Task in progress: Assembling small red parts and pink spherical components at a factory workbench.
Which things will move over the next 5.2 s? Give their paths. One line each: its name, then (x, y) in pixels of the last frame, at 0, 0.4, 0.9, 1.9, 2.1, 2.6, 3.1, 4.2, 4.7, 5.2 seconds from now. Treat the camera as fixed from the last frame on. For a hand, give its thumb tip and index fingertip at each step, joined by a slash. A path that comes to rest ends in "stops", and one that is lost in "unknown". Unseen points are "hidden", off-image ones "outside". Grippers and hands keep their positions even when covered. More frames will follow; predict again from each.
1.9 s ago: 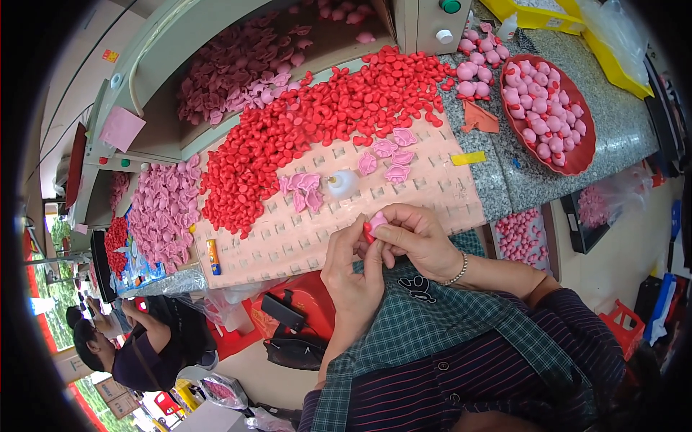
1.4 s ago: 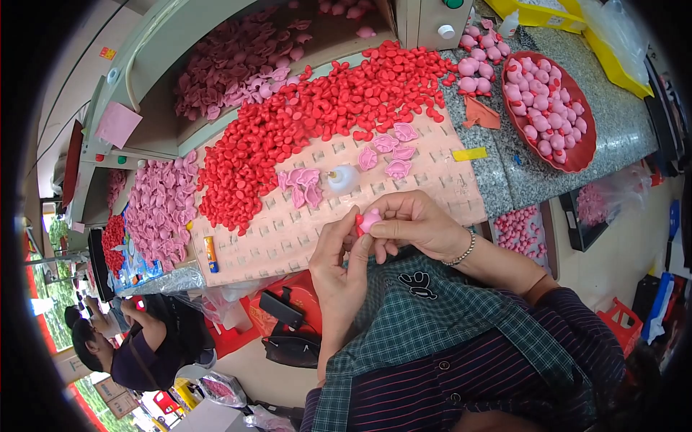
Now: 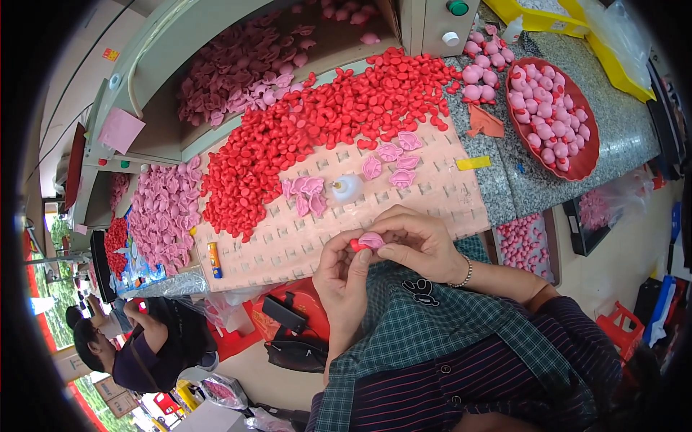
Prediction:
pink plastic half-shell with red part: (368, 242) (369, 244) (371, 245) (374, 241) (376, 244) (376, 246) (401, 206) (404, 196) (397, 199) (391, 204)
translucent glue bottle with yellow tip: (347, 188) (347, 188) (347, 188) (347, 188) (347, 188) (347, 188) (347, 188) (337, 230) (326, 231) (335, 238)
left hand: (369, 249)/(360, 230) (370, 250)/(364, 237) (363, 250)/(370, 233) (364, 246)/(371, 231) (367, 247)/(376, 230) (364, 252)/(374, 234) (370, 239)/(360, 216) (333, 236)/(332, 212) (314, 234)/(324, 214) (340, 234)/(326, 226)
right hand: (386, 250)/(372, 230) (383, 249)/(374, 238) (389, 261)/(364, 231) (386, 256)/(365, 223) (385, 259)/(368, 233) (382, 258)/(366, 239) (409, 205)/(390, 188) (422, 193)/(395, 175) (417, 193)/(387, 181) (409, 199)/(379, 189)

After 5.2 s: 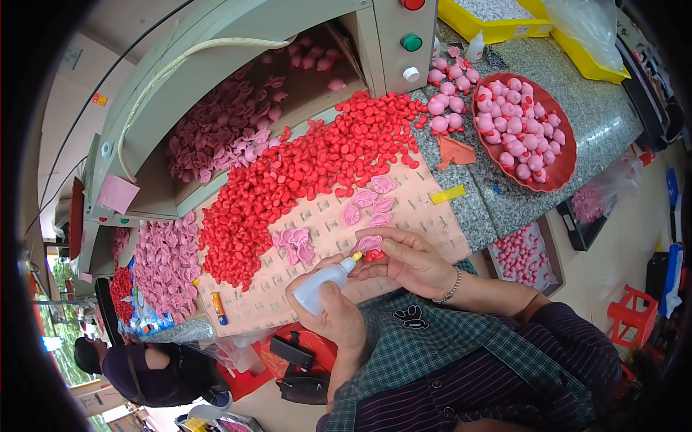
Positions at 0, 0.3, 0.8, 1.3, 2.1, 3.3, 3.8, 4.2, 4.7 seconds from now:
pink plastic half-shell with red part: (371, 247) (370, 249) (369, 249) (369, 250) (366, 254) (368, 257) (368, 258) stops

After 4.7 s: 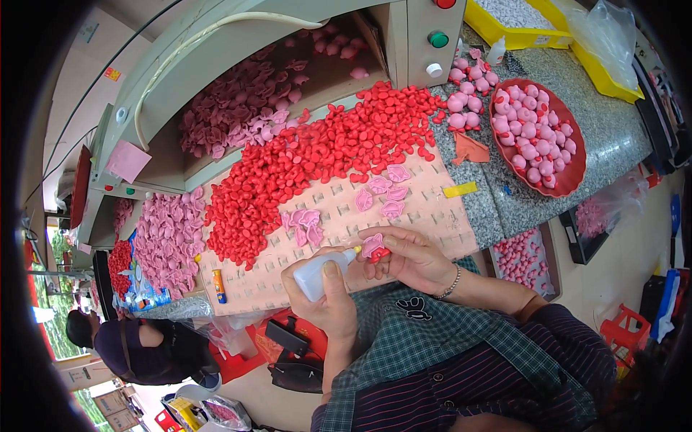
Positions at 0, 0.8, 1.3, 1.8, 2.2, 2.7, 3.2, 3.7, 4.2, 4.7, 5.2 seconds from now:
translucent glue bottle with yellow tip: (320, 273) (314, 274) (313, 276) (313, 278) (313, 280) (313, 280) (316, 283) stops
left hand: (325, 262)/(315, 259) (316, 261)/(308, 261) (318, 262)/(307, 262) (318, 264)/(305, 264) (319, 266)/(306, 266) (319, 267)/(306, 267) (325, 268)/(309, 269) stops

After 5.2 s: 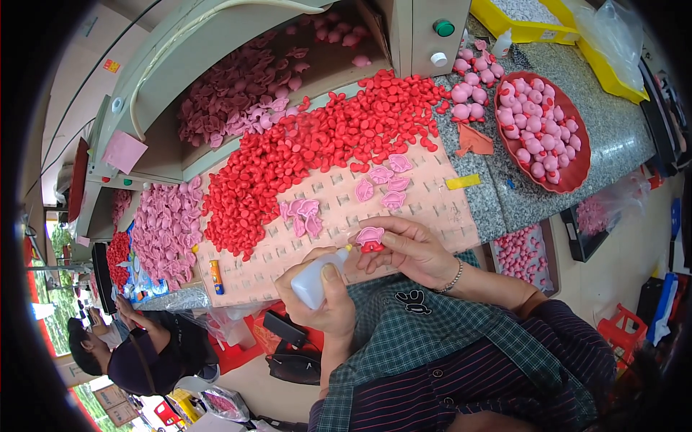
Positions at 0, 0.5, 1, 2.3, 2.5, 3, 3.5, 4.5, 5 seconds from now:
pink plastic half-shell with red part: (371, 237) (371, 239) (372, 235) (371, 232) (371, 232) (372, 232) (384, 226) (487, 156) (488, 158)
translucent glue bottle with yellow tip: (318, 279) (321, 278) (321, 280) (323, 278) (323, 278) (321, 282) (314, 273) (437, 120) (429, 118)
left hand: (327, 261)/(309, 263) (333, 261)/(314, 264) (333, 262)/(313, 265) (334, 261)/(313, 264) (337, 260)/(315, 264) (334, 265)/(312, 267) (320, 261)/(308, 258) (455, 115)/(435, 118) (447, 112)/(428, 116)

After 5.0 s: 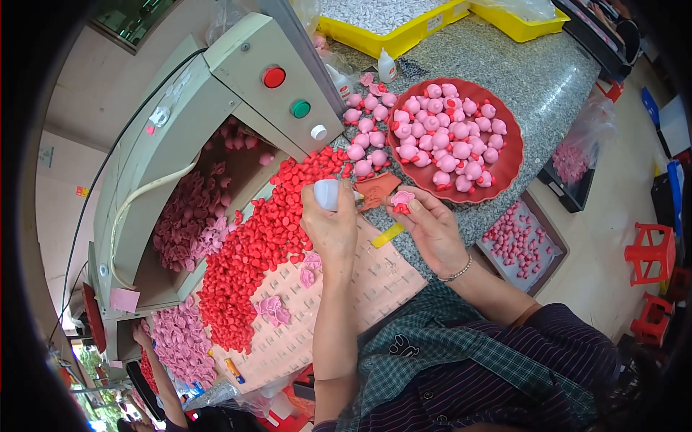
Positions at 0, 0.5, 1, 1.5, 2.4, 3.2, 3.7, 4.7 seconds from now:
pink plastic half-shell with red part: (402, 202) (387, 201) (388, 201) (387, 201) (336, 283) (334, 294) stops
translucent glue bottle with yellow tip: (330, 194) (309, 195) (317, 192) (314, 194) (294, 336) stops
left hand: (343, 181)/(330, 191) (321, 181)/(311, 190) (331, 177)/(324, 187) (329, 181)/(318, 190) (287, 340)/(283, 321) (294, 334)/(288, 327) (292, 335)/(288, 326) (295, 333)/(291, 318)
right hand: (415, 202)/(402, 189) (397, 202)/(388, 190) (397, 202)/(388, 190) (397, 201)/(388, 190) (349, 278)/(324, 268) (346, 289)/(324, 278) stops

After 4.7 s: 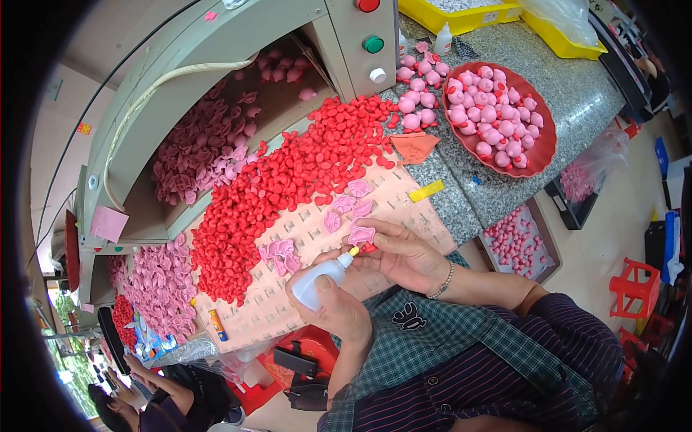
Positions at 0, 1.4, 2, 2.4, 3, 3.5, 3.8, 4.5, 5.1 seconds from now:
translucent glue bottle with yellow tip: (320, 282) (327, 280) (332, 285) (334, 285) (336, 286) stops
left hand: (319, 278)/(312, 263) (331, 272)/(317, 269) (340, 276)/(320, 274) (343, 277)/(321, 273) (347, 275)/(327, 274) (348, 278)/(328, 276) (351, 278)/(330, 276) (355, 277)/(328, 280) (348, 279)/(328, 277)

